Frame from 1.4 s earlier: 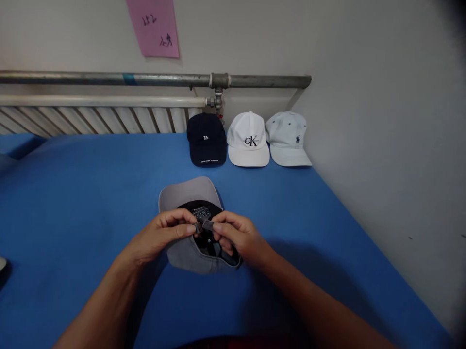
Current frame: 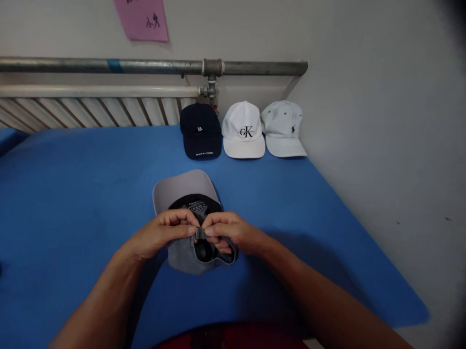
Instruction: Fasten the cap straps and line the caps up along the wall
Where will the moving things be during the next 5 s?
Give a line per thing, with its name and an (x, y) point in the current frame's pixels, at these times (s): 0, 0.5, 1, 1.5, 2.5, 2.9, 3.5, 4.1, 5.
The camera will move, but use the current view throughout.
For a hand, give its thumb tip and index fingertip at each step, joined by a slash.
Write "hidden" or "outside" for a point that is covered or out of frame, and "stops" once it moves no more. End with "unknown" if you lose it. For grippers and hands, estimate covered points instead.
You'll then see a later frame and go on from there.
left hand: (199, 228)/(198, 230) (200, 228)/(199, 228) (202, 228)/(198, 229) (202, 231)/(197, 233) (198, 235)/(197, 230) (200, 235)/(197, 231) (203, 241)/(200, 234) (201, 236)/(200, 230) (201, 229)/(196, 227)
right hand: (206, 231)/(208, 235) (207, 230)/(206, 224) (205, 229)/(202, 221) (205, 228)/(204, 227) (206, 235)/(207, 236) (205, 237)/(206, 239) (207, 237)/(208, 240) (203, 240)/(206, 233) (206, 235)/(204, 229)

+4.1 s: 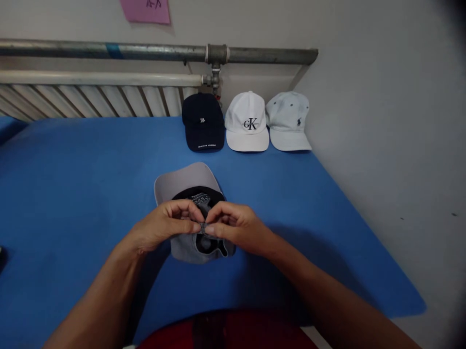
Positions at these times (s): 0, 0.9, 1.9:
left hand: (203, 227)/(202, 221) (203, 220)/(198, 219) (188, 225)/(183, 226)

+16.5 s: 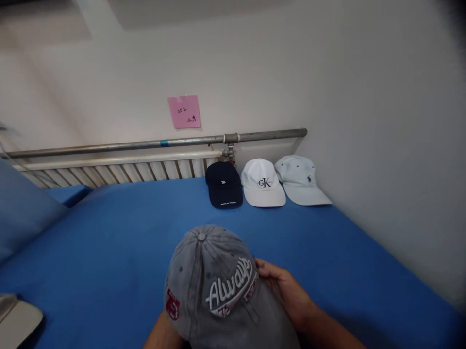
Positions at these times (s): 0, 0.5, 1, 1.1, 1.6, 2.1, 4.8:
gray baseball cap with embroidered lettering: (222, 294) (239, 283) (261, 254) (259, 258) (184, 207) (193, 185) (191, 190)
beige baseball cap: (16, 321) hidden hidden hidden hidden hidden outside
right hand: (256, 273)/(250, 265) (265, 258)/(261, 252) (288, 239)/(283, 236) (283, 239)/(279, 236) (266, 242)/(261, 244) (268, 244)/(261, 244) unknown

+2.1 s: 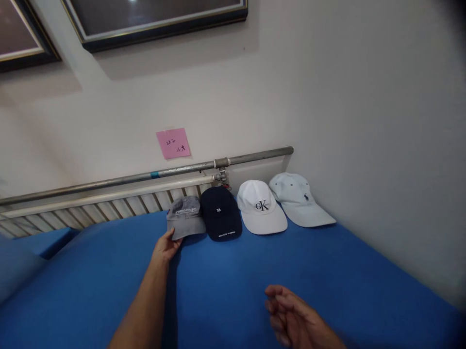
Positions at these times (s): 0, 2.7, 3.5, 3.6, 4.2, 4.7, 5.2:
beige baseball cap: hidden hidden (234, 341) (237, 325) (228, 303) (226, 307) outside
left hand: (174, 229)/(175, 221) outside (172, 297)/(182, 287) (181, 287)/(190, 281) (238, 341)/(232, 299) (229, 347)/outside outside

